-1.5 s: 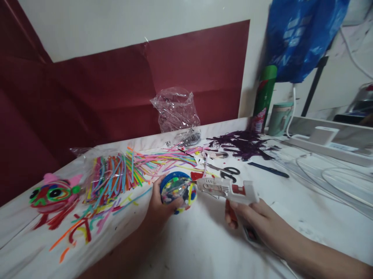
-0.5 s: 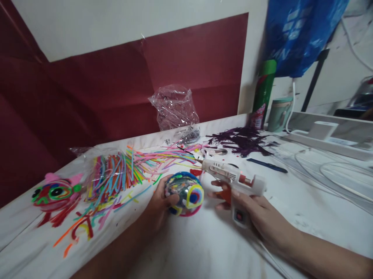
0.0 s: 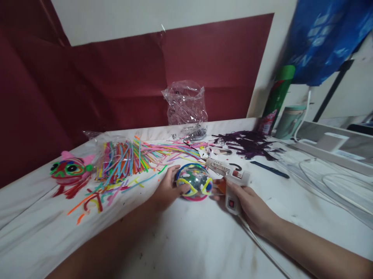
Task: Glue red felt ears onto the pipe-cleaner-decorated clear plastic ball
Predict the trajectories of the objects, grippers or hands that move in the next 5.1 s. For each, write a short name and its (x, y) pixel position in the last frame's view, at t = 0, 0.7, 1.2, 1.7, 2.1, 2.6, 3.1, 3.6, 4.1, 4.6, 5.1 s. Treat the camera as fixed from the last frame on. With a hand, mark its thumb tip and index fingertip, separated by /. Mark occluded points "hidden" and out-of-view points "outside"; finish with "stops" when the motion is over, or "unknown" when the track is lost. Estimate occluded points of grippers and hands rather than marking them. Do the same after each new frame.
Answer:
clear plastic ball decorated with pipe cleaners: (194, 181) (192, 181) (191, 182) (191, 181) (191, 182) (181, 174) stops
white hot glue gun: (230, 177) (230, 177) (230, 177) (232, 176) (231, 176) (233, 193) (222, 207) stops
left hand: (190, 185)/(181, 166) (190, 186)/(181, 167) (193, 191)/(182, 166) (192, 189)/(182, 166) (194, 194)/(182, 165) (184, 176)/(169, 163) stops
right hand: (224, 179)/(215, 181) (223, 180)/(213, 180) (222, 181)/(212, 183) (226, 181)/(213, 181) (225, 181)/(212, 185) (227, 203)/(221, 201) (224, 216)/(226, 220) (223, 216)/(228, 222) stops

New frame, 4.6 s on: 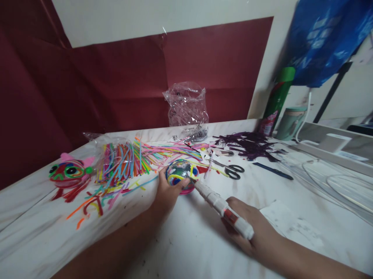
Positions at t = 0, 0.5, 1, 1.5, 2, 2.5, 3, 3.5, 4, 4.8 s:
white hot glue gun: (224, 210) (225, 210) (225, 210) (225, 210) (226, 209) (228, 210) (265, 156) (258, 178) (259, 187) (259, 187)
slim dark blue craft tool: (273, 170) (273, 170) (273, 170) (273, 170) (273, 170) (273, 170) (273, 170) (273, 170) (271, 164) (265, 153)
left hand: (186, 178)/(169, 166) (185, 178)/(169, 165) (185, 177)/(169, 165) (186, 177)/(170, 166) (185, 176)/(169, 166) (183, 175)/(169, 166) (175, 170)/(166, 162) stops
right hand: (228, 220)/(234, 227) (229, 220)/(233, 228) (228, 220)/(233, 228) (229, 220)/(233, 228) (228, 220)/(234, 226) (228, 219)/(235, 225) (265, 168)/(268, 169) (265, 190)/(263, 180) (265, 166)/(264, 161) (255, 145)/(255, 155)

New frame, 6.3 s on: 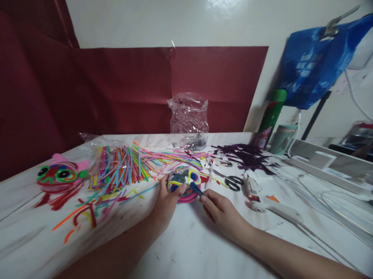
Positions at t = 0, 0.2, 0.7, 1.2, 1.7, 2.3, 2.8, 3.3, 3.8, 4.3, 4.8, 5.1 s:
slim dark blue craft tool: (203, 198) (204, 198) (205, 199) (206, 198) (207, 198) (208, 198) (216, 199) (209, 199) stops
left hand: (184, 183)/(173, 173) (184, 184)/(173, 174) (187, 186)/(175, 174) (186, 186)/(175, 174) (188, 186)/(175, 174) (188, 187)/(175, 174) (189, 186)/(178, 175) (189, 187)/(177, 176) (191, 189)/(177, 176) stops
right hand: (199, 195)/(207, 209) (200, 196)/(208, 209) (200, 196)/(207, 209) (201, 196)/(207, 208) (202, 197)/(208, 209) (203, 198)/(209, 209) (207, 190)/(211, 205) (202, 196)/(211, 211) (204, 197)/(213, 211) stops

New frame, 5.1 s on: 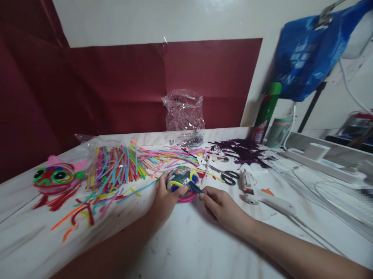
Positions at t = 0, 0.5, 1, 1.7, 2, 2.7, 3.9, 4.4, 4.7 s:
slim dark blue craft tool: (202, 194) (202, 193) (202, 195) (202, 195) (202, 194) (208, 198) (214, 186) (216, 187) (201, 205)
left hand: (185, 186)/(173, 173) (185, 186)/(173, 173) (186, 188)/(173, 174) (186, 186)/(173, 173) (185, 186)/(172, 173) (184, 185)/(174, 173) (178, 181)/(173, 171) (184, 186)/(174, 173) (187, 189)/(175, 174)
right hand: (198, 194)/(206, 206) (197, 194)/(205, 206) (197, 195)/(206, 207) (198, 195)/(205, 206) (199, 195)/(205, 207) (202, 188)/(202, 202) (206, 182)/(209, 189) (209, 187)/(208, 194) (207, 207)/(192, 193)

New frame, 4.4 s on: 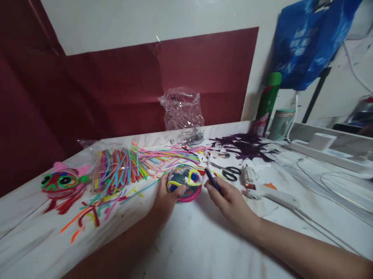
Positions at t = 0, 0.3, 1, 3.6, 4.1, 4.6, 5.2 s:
clear plastic ball decorated with pipe cleaners: (185, 183) (185, 183) (187, 185) hidden (187, 190) (187, 188) (190, 193)
slim dark blue craft tool: (214, 184) (200, 203) (223, 176) (213, 186) (223, 176) (214, 185) (210, 186)
right hand: (208, 185)/(207, 192) (207, 205)/(191, 191) (205, 182)/(205, 172) (208, 188)/(210, 194) (211, 176)/(214, 184) (198, 200)/(199, 174) (198, 201)/(195, 179)

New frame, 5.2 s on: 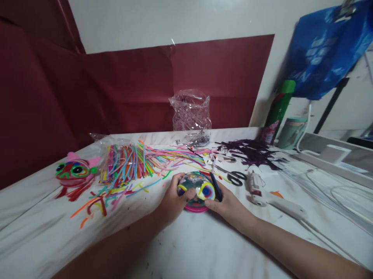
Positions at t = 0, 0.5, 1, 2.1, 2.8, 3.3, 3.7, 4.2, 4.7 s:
clear plastic ball decorated with pipe cleaners: (196, 191) (197, 192) (196, 191) (198, 190) (199, 194) (199, 190) (198, 190) (199, 190) (189, 182)
slim dark blue craft tool: (216, 187) (216, 188) (217, 187) (220, 194) (218, 197) (219, 194) (218, 192) (219, 194) (235, 157)
right hand: (205, 200)/(201, 179) (202, 202)/(202, 179) (204, 199)/(201, 179) (200, 210)/(206, 175) (198, 211)/(203, 178) (201, 206)/(205, 174) (201, 204)/(205, 175) (200, 206)/(204, 176) (223, 159)/(219, 159)

